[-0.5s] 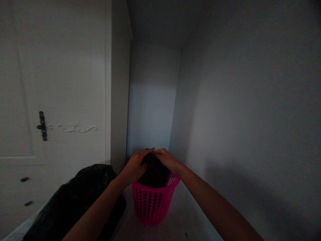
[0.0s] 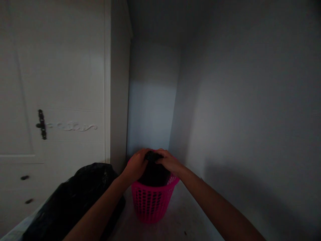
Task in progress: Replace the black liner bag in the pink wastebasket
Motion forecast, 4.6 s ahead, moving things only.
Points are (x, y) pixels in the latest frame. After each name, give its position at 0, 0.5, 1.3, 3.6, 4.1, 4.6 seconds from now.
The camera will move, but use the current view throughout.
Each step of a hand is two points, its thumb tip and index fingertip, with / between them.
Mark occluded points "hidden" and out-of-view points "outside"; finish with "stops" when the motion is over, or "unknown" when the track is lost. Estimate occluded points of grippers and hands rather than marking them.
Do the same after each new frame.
knotted black trash bag: (154, 171) (152, 171) (155, 170) hidden (214, 207) (214, 207)
pink perforated wastebasket: (152, 194) (152, 194) (152, 194) (152, 182) (153, 181) (155, 180)
left hand: (147, 158)/(155, 153) (151, 151)/(151, 157) (139, 148)/(138, 151) (151, 209)/(132, 188) stops
right hand: (156, 162)/(150, 157) (153, 162)/(152, 151) (170, 171)/(166, 168) unknown

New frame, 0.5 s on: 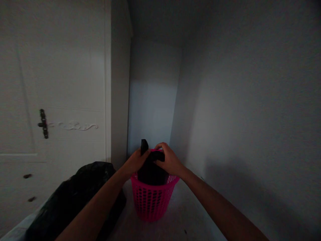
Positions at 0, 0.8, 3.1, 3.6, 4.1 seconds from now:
knotted black trash bag: (152, 170) (156, 169) hidden (214, 206) (214, 206)
pink perforated wastebasket: (152, 192) (152, 192) (153, 181) (154, 180) (155, 179)
left hand: (152, 150)/(151, 157) (140, 147)/(139, 150) (152, 207)/(132, 187) stops
right hand: (154, 162)/(153, 150) (170, 170)/(166, 167) unknown

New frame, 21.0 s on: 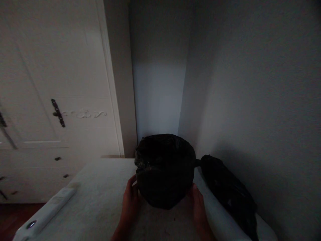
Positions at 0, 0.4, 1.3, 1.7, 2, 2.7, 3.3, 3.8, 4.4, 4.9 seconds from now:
open black liner bag: (165, 170) (165, 170) (165, 170) (165, 170) (164, 170) (163, 165) (166, 152) (168, 142) (165, 138) (151, 141)
left hand: (140, 183)/(138, 176) (143, 182)/(139, 176) (142, 183)/(140, 177) (138, 182)/(136, 174) (136, 182)/(140, 176) (144, 185)/(135, 168) (148, 163)/(141, 152) (153, 150)/(145, 140) (153, 159)/(148, 140) (149, 160)/(150, 152)
right hand: (193, 185)/(185, 180) (193, 185)/(185, 181) (193, 184)/(184, 180) (193, 184)/(183, 180) (193, 184)/(183, 180) (184, 185)/(195, 170) (182, 176)/(194, 159) (187, 168)/(194, 157) (194, 139)/(191, 141) unknown

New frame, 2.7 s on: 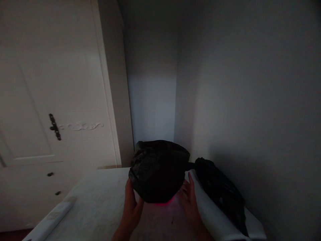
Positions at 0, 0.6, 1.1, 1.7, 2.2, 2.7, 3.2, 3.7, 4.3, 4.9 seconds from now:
knotted black trash bag: (221, 191) (221, 191) (221, 191) (221, 191) (221, 191) (221, 191) (221, 191) (221, 191) (214, 188) (204, 126)
open black liner bag: (159, 171) (161, 158) (162, 149) (159, 145) (147, 148) (103, 159) (98, 186) (101, 187) stops
left hand: (142, 191)/(132, 176) (144, 169)/(138, 159) (149, 156)/(141, 148) (149, 165)/(144, 147) (146, 166)/(146, 158) (109, 187)/(111, 184) (100, 224)/(104, 215) (135, 220)/(126, 207) (142, 184)/(154, 184) unknown
right hand: (179, 188)/(189, 174) (177, 180)/(187, 162) (180, 172)/(186, 160) (186, 144)/(183, 146) unknown

